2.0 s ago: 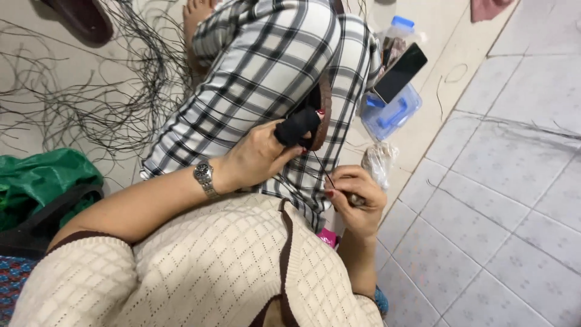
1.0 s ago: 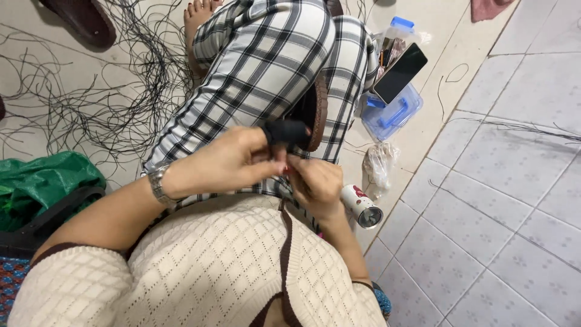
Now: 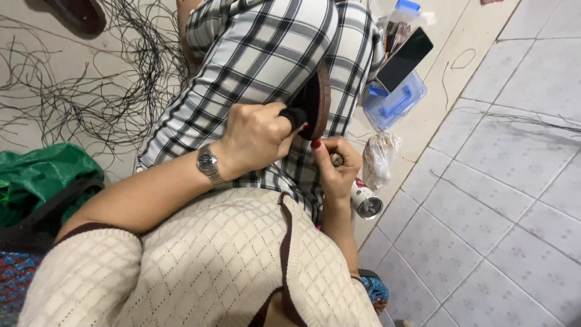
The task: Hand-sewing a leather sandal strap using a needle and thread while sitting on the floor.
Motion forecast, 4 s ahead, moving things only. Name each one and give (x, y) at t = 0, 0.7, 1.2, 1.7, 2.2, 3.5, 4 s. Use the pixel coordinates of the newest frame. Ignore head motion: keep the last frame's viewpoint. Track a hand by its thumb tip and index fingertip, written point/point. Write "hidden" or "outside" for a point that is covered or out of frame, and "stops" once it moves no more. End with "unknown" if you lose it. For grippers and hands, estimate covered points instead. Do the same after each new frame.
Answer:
brown leather sandal: (316, 100) (320, 104) (314, 107) (318, 109) (323, 118) (315, 118) (313, 115)
wooden-handled sewing awl: (337, 160) (334, 159) (348, 181) (343, 165) (344, 166) (329, 161) (325, 165)
left hand: (300, 129)/(277, 136) (304, 141)/(287, 139) (61, 14)/(43, 5) (301, 146)/(287, 131) (312, 129)/(311, 124) (303, 119)/(314, 117) (285, 162)/(274, 162)
right hand: (315, 146)/(314, 152) (317, 146)/(323, 127) (336, 184)/(332, 158) (335, 166)/(319, 144) (340, 173)/(326, 142) (332, 166)/(316, 149) (324, 172)/(321, 160)

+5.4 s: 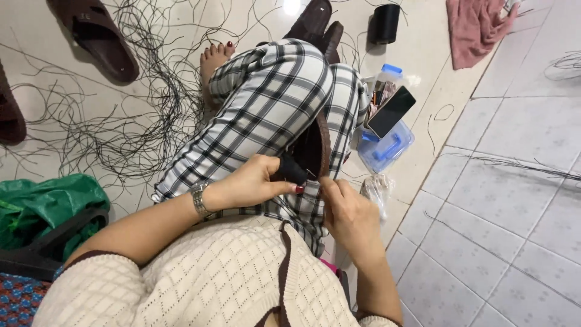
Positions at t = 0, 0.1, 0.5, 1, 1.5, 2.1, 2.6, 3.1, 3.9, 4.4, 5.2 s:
wooden-handled sewing awl: (320, 183) (339, 200) (345, 217) (361, 205) (349, 186) (333, 161) (334, 159) (336, 194) (341, 231) (342, 188) (345, 187)
black sewing thread: (307, 178) (313, 185) (316, 192) (327, 193) (292, 180) hidden hidden (312, 175) hidden hidden hidden
left hand: (293, 191)/(298, 183) (293, 190)/(300, 186) (300, 181)/(305, 162) (303, 178)/(303, 171) (270, 170)/(268, 159) (305, 185)/(289, 180) (302, 176)/(291, 176) (303, 156)/(286, 164) (207, 123)/(206, 131) (305, 179)/(287, 151) (314, 163)/(311, 157)
right hand: (330, 192)/(323, 177) (344, 212)/(334, 185) (318, 211)/(322, 208) (342, 204)/(345, 207) (323, 194)/(321, 188) (323, 152)/(340, 126) (322, 148)/(331, 124) (315, 179)/(314, 184) (326, 228)/(310, 211) (334, 191)/(323, 169) (339, 194)/(326, 175)

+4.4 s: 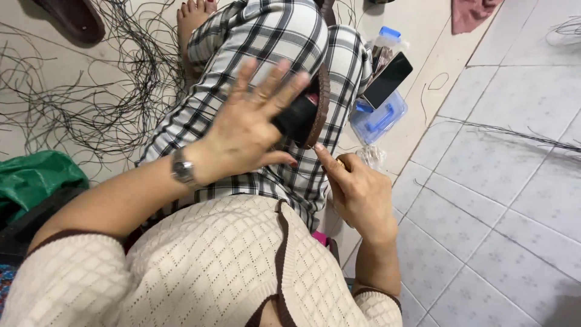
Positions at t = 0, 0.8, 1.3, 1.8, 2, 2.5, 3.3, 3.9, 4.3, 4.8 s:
wooden-handled sewing awl: (340, 164) (342, 163) (319, 154) (318, 150) (316, 151) (312, 155) (311, 155) (351, 194) (348, 196) (370, 188)
black sewing thread: hidden hidden hidden hidden hidden (301, 149) (299, 151) (317, 168) (313, 168) (330, 172)
left hand: (298, 155)/(277, 125) (308, 138)/(304, 131) (302, 130)/(303, 120) (285, 178)/(281, 169) (284, 157)/(269, 153) (287, 153)/(294, 143) (282, 165)/(291, 159) (295, 156)/(295, 143) (298, 153)/(302, 136) (301, 156)/(298, 144)
right hand: (331, 168)/(317, 145) (335, 170)/(321, 150) (322, 160)/(315, 143) (326, 160)/(320, 146) (327, 162)/(319, 148) (323, 165)/(318, 154) (327, 166)/(319, 155) (329, 188)/(330, 182) (325, 190)/(325, 189) (355, 191)/(360, 196)

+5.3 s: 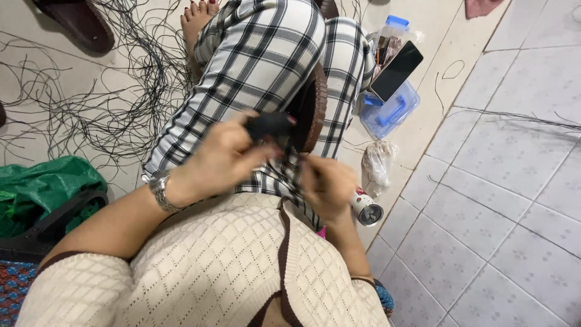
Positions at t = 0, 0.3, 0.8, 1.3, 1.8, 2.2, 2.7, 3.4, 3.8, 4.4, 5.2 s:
brown leather sandal: (310, 107) (310, 107) (310, 107) (304, 91) (309, 76) (312, 92) (312, 102) (312, 102) (319, 96) (320, 95) (317, 92)
wooden-handled sewing awl: (303, 171) (496, 221) (332, 175) (348, 123) (369, 136) (334, 148) (347, 196) (348, 184) (344, 174) (346, 171) (336, 166)
black sewing thread: (290, 159) (295, 158) (304, 156) hidden hidden hidden hidden hidden hidden hidden hidden
left hand: (263, 152)/(261, 139) (72, 43)/(59, 30) (289, 145)/(269, 147) (296, 145)/(274, 147) (293, 149)/(295, 137) (303, 155)/(299, 140) (179, 79)/(188, 86) (270, 159)/(263, 159) (303, 156)/(314, 119) (307, 150)/(319, 120) (317, 148)/(312, 128)
right hand: (325, 175)/(314, 163) (521, 208)/(544, 211) (308, 161)/(308, 167) (326, 124)/(333, 104) (346, 135)/(352, 113) (314, 148)/(321, 129) (326, 189)/(322, 190) (329, 184)/(327, 159) (335, 175)/(323, 152) (340, 174)/(321, 152) (332, 173)/(316, 155)

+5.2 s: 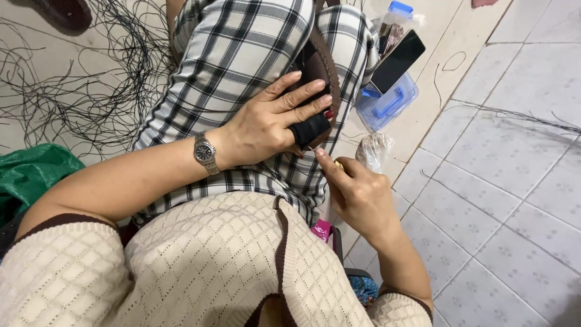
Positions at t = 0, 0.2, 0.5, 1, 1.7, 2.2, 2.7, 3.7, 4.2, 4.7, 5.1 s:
brown leather sandal: (321, 87) (318, 86) (313, 97) stops
wooden-handled sewing awl: (337, 165) (321, 155) (316, 160) (310, 159) (344, 194) (354, 181) (324, 194) (328, 180) (328, 174) (343, 187) (337, 175)
black sewing thread: hidden hidden hidden (299, 156) (311, 174) (322, 172) (291, 182) (298, 163) (304, 154) hidden hidden
left hand: (319, 146)/(313, 124) (319, 140)/(314, 118) (290, 158)/(276, 147) (283, 164)/(288, 151) (296, 160)/(301, 140) (296, 158)/(299, 147) (282, 182)/(283, 181) (285, 166)/(279, 162) (298, 142)/(267, 144) (105, 37)/(94, 26) (286, 169)/(306, 108)
right hand: (332, 171)/(317, 153) (325, 165)/(312, 147) (326, 178)/(317, 159) (323, 171)/(317, 160) (316, 193)/(320, 189) (333, 178)/(333, 179) (298, 188)/(298, 180) (302, 167)/(304, 169) (307, 159)/(305, 162) (333, 184)/(326, 161) (329, 177)/(315, 156)

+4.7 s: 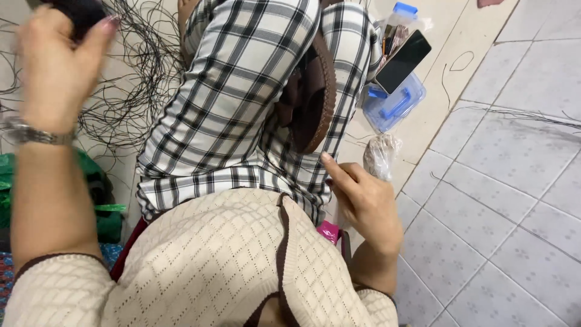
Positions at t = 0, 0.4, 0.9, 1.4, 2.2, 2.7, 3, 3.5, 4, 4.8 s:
brown leather sandal: (310, 94) (310, 94) (317, 89) (313, 91) (312, 100) (312, 100) (308, 107) (311, 98) stops
wooden-handled sewing awl: (342, 181) (336, 169) (340, 171) (335, 167) (314, 157) (310, 155) (364, 208) (340, 189) (376, 201) (375, 204)
black sewing thread: hidden hidden hidden hidden hidden (299, 152) (320, 174) (314, 174) (335, 173) (333, 173)
left hand: (112, 40)/(102, 29) (286, 165)/(304, 104) (307, 141)/(310, 132) (299, 152)/(303, 128) (287, 169)/(274, 159) (284, 160)/(287, 154) (291, 173)/(306, 158) (298, 157)/(303, 141) (306, 158)/(310, 144) (277, 141)/(287, 130)
right hand: (333, 179)/(324, 155) (329, 172)/(314, 151) (336, 179)/(324, 146) (332, 174)/(315, 154) (325, 176)/(320, 162) (327, 167)/(320, 158) (353, 210)/(339, 175) (318, 186)/(333, 165) (355, 188)/(353, 183) (347, 193)/(352, 208)

